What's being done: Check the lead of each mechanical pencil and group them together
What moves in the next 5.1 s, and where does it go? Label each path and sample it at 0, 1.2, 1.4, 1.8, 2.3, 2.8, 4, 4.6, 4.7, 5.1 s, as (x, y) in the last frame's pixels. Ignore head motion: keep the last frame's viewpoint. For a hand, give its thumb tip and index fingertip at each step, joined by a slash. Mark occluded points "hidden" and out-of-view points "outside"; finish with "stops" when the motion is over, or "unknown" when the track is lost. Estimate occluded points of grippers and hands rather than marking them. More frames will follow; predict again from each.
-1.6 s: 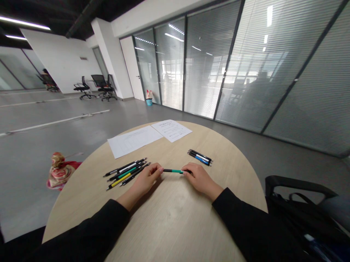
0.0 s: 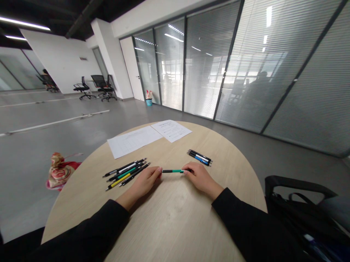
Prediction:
green mechanical pencil with black grip: (176, 171) (176, 171) (176, 171) (176, 171) (176, 171) (176, 171) (176, 171) (168, 173) (167, 174) (167, 177)
left hand: (164, 168)/(158, 181) (164, 170)/(161, 178) (165, 173)/(162, 174) (164, 168)/(160, 180) (164, 171)/(162, 177) (163, 168)/(161, 179) (164, 171)/(161, 176) (163, 165)/(159, 172) (164, 167)/(162, 173) (168, 174)/(168, 176)
right hand: (184, 172)/(182, 173) (185, 172)/(182, 173) (185, 172)/(182, 173) (185, 171)/(182, 173) (185, 172)/(182, 173) (185, 171)/(182, 173) (184, 173)/(181, 174) (176, 186)/(169, 188) (175, 190)/(166, 188) (171, 198)/(162, 190)

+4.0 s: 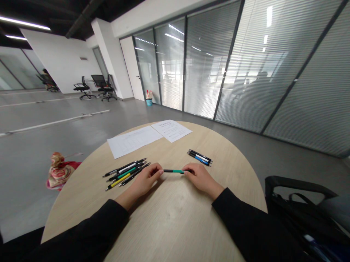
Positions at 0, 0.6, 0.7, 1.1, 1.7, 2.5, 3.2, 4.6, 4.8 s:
green mechanical pencil with black grip: (176, 171) (168, 173) stops
left hand: (164, 171)/(161, 176) (163, 165)/(159, 172) (164, 167)/(162, 173) (168, 173)/(168, 176) (170, 176)/(168, 180) (170, 174)/(167, 180) (170, 175)/(168, 181) (169, 172)/(166, 178) (169, 173)/(166, 178)
right hand: (184, 173)/(181, 174) (176, 186)/(169, 188) (175, 190)/(166, 188) (171, 198)/(162, 190) (169, 197)/(165, 196) (171, 199)/(165, 198) (170, 198)/(165, 196) (175, 188)/(170, 190) (176, 186)/(171, 182)

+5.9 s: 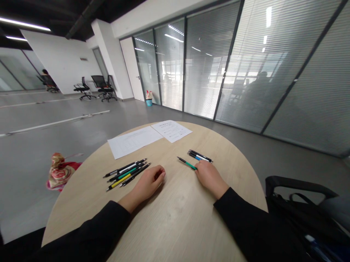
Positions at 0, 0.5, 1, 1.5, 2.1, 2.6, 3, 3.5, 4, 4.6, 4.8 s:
green mechanical pencil with black grip: (189, 164) (196, 161) stops
black mechanical pencil: (136, 175) (136, 175) (136, 175) (136, 175) hidden hidden hidden (168, 177) (172, 176) (174, 175) (174, 173)
left hand: (165, 173)/(164, 178) (165, 175)/(164, 180) (166, 175)/(164, 180) (166, 176)/(164, 181) (154, 169)/(153, 169) (148, 168)/(147, 166) (147, 170)/(147, 166) (160, 172)/(164, 170) (163, 175)/(165, 173) (166, 177)/(164, 178) (165, 176)/(163, 177)
right hand: (197, 170)/(197, 172) (205, 166)/(205, 167) (206, 165)/(205, 165) (206, 165)/(205, 165) (195, 168)/(193, 170) (193, 171)/(191, 173) (192, 172)/(190, 175) (189, 174)/(188, 177) (180, 181)/(181, 179) (183, 176)/(182, 178) (185, 174)/(183, 175)

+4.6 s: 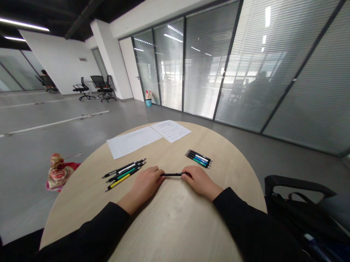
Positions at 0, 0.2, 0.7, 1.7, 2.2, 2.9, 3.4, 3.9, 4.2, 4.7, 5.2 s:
right hand: (182, 176)/(181, 177) (184, 174)/(183, 175) (187, 171)/(184, 171) (189, 169)/(186, 169) (190, 168)/(187, 169) stops

